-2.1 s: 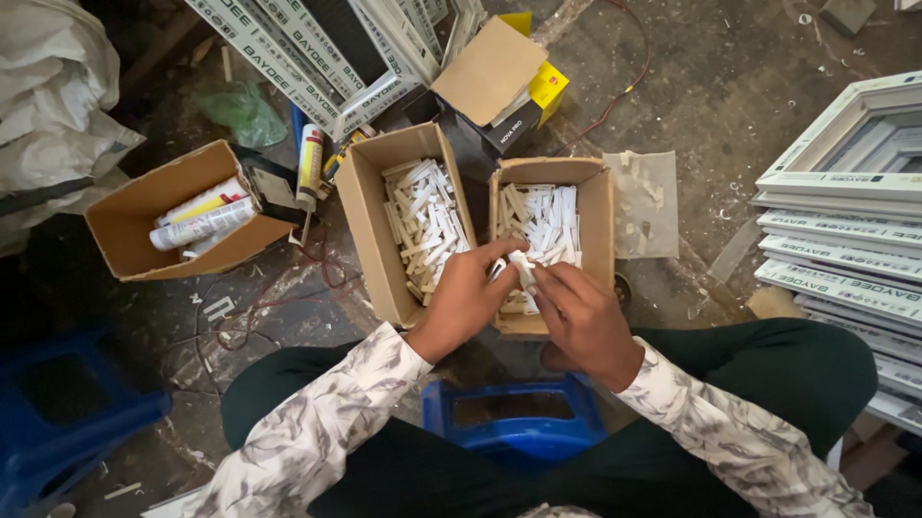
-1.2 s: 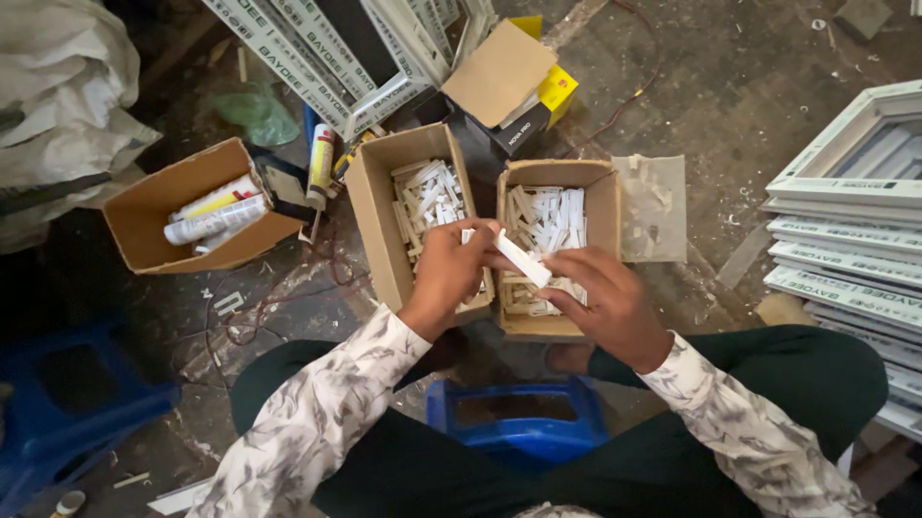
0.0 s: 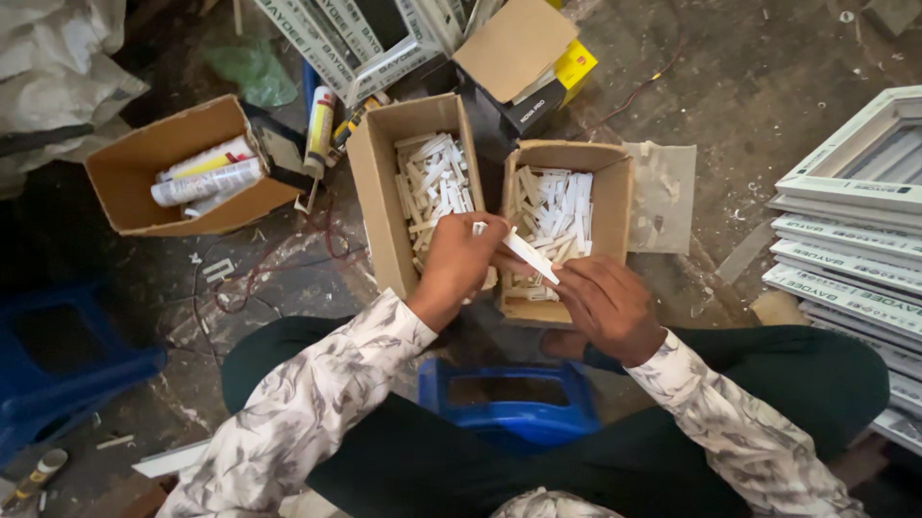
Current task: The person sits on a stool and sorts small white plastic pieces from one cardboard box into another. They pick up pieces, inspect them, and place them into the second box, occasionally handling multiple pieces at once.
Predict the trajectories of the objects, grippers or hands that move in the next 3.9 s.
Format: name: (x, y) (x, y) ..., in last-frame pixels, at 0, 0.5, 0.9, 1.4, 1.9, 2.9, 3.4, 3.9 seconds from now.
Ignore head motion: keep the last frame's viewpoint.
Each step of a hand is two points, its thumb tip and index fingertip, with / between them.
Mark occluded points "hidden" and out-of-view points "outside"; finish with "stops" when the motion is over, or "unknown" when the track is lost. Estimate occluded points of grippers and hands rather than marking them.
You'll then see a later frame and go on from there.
white plastic piece: hidden hidden hidden hidden hidden (513, 225) (533, 273) (548, 294)
left hand: (501, 221)/(513, 231) (435, 205)/(400, 172) (457, 228)/(441, 210) (453, 234)/(438, 231) (476, 252)/(461, 255) (526, 219)/(541, 208) (542, 264)/(546, 263) (550, 285)/(556, 282)
right hand: (554, 298)/(558, 271) (513, 317)/(511, 294) (585, 267)/(580, 258) (527, 289)/(508, 246) (555, 220)/(556, 201) (552, 256)/(557, 246) (537, 312)/(540, 285) (555, 320)/(560, 302)

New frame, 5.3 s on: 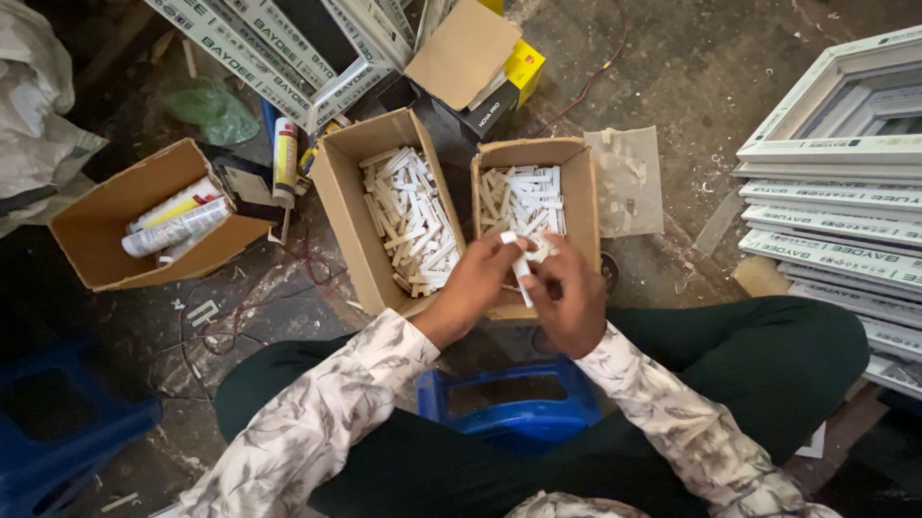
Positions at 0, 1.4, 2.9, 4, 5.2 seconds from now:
left hand: (519, 243)/(535, 251) (497, 230)/(511, 238) (440, 238)/(419, 240) (569, 459)/(566, 436) (464, 413)/(461, 413)
right hand: (528, 276)/(546, 247) (536, 290)/(529, 260) (557, 283)/(566, 261) (523, 256)/(527, 253) (523, 286)/(534, 290)

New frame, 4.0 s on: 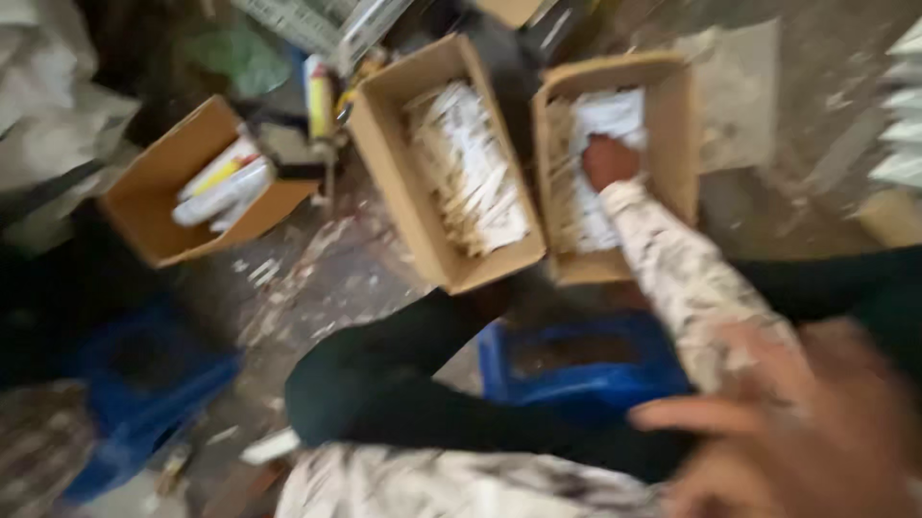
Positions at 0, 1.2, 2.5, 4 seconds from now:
white plastic piece: hidden hidden (647, 234) (648, 290)
left hand: (643, 349)/(640, 325) (519, 306)/(516, 307) (633, 213)/(650, 211) (623, 260)/(654, 277)
right hand: (581, 146)/(585, 142) (581, 178)/(593, 183) (686, 265)/(691, 247) (668, 323)/(684, 289)

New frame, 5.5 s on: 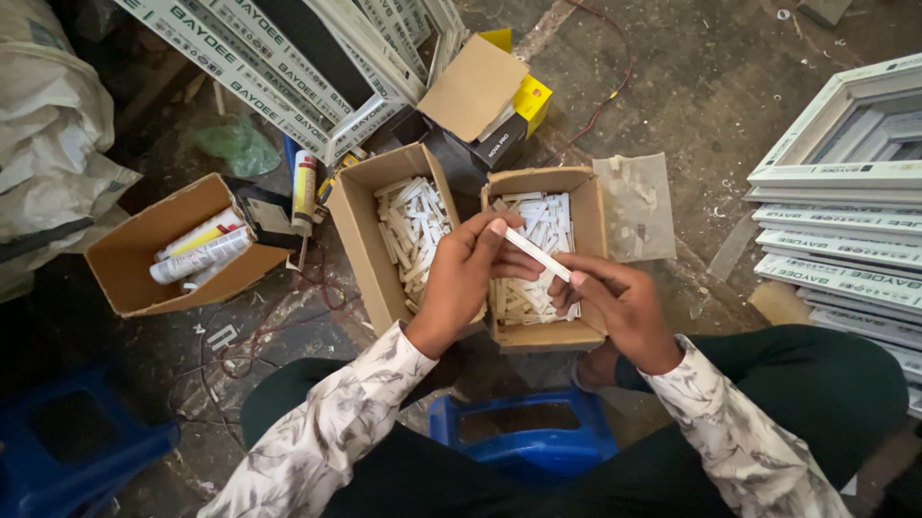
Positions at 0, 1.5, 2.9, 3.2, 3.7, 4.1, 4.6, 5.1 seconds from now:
white plastic piece: (536, 253) (570, 262) (565, 280) (564, 284) (570, 280) (568, 287) (569, 292) (562, 301)
left hand: (498, 222)/(523, 227) (541, 248)/(559, 243) (545, 270)/(554, 268) (542, 275)/(554, 270) (547, 273)/(561, 270) (546, 274)/(560, 281) (539, 273)/(556, 285) (537, 282)/(550, 289)
right hand: (574, 277)/(554, 261) (607, 279)/(594, 259) (600, 298)/(579, 270) (598, 305)/(580, 275) (608, 301)/(588, 274) (604, 309)/(585, 278) (602, 316)/(584, 284) (597, 326)/(581, 292)

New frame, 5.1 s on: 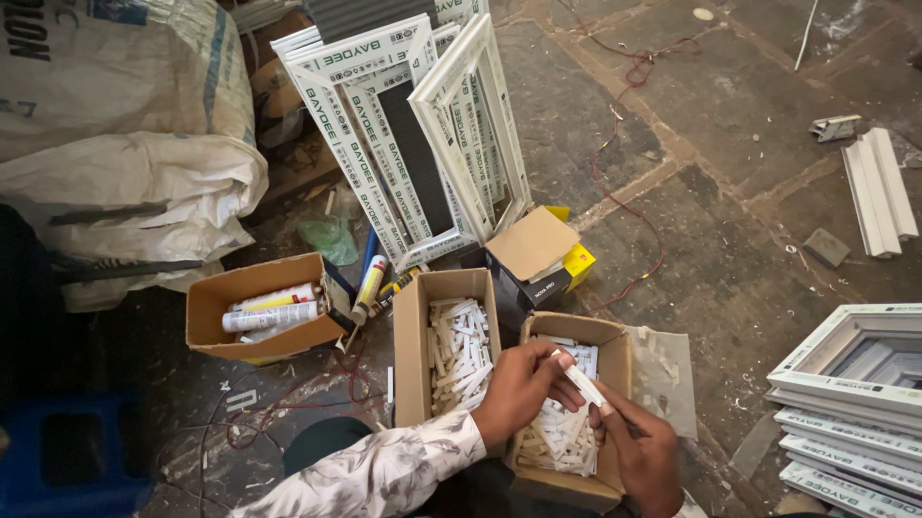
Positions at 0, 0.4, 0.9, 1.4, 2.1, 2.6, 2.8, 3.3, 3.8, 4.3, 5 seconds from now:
white plastic piece: (581, 381) (587, 379) (590, 379) (592, 382) (595, 379) (560, 368) (511, 352) (516, 364) (517, 370) hidden hidden
left hand: (566, 356)/(574, 367) (573, 357)/(582, 365) (576, 366)/(586, 367) (575, 367)/(588, 369) (572, 355)/(576, 362) (549, 334)/(541, 342) (519, 330)/(500, 328) (517, 337)/(502, 343) (515, 342)/(504, 350) (496, 363)/(480, 350) (496, 365)/(479, 356)
right hand: (604, 410)/(594, 385) (610, 407)/(597, 382) (616, 407)/(604, 382) (616, 409)/(603, 383) (621, 409)/(609, 382) (609, 401)/(592, 384) (607, 403)/(591, 390) (623, 412)/(594, 414) (621, 414)/(593, 421) (632, 412)/(617, 415) (643, 408)/(629, 420)

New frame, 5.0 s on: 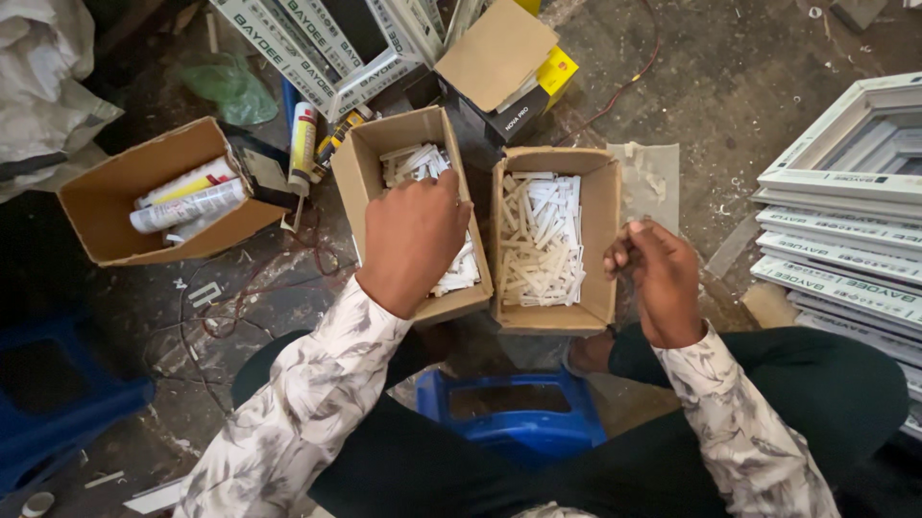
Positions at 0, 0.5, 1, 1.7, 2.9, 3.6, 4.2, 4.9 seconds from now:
slotted white plastic piece: hidden hidden hidden hidden (533, 220) (547, 206) (563, 220) (578, 214)
white plastic piece: hidden hidden hidden hidden (589, 269) (591, 247) (591, 245) (593, 229)
left hand: (465, 207)/(443, 200) (465, 205)/(447, 196) (459, 203)/(446, 200) (493, 197)/(482, 194) (525, 200)/(529, 195) (540, 200)/(546, 181) (563, 212)/(559, 213) (578, 206)/(587, 227)
right hand: (638, 227)/(620, 241) (569, 245)/(564, 238) (496, 249)/(501, 243) (528, 214)/(522, 228) (588, 244)/(550, 240) (601, 251)/(587, 212) (588, 257)/(601, 243) (593, 243)/(605, 225)

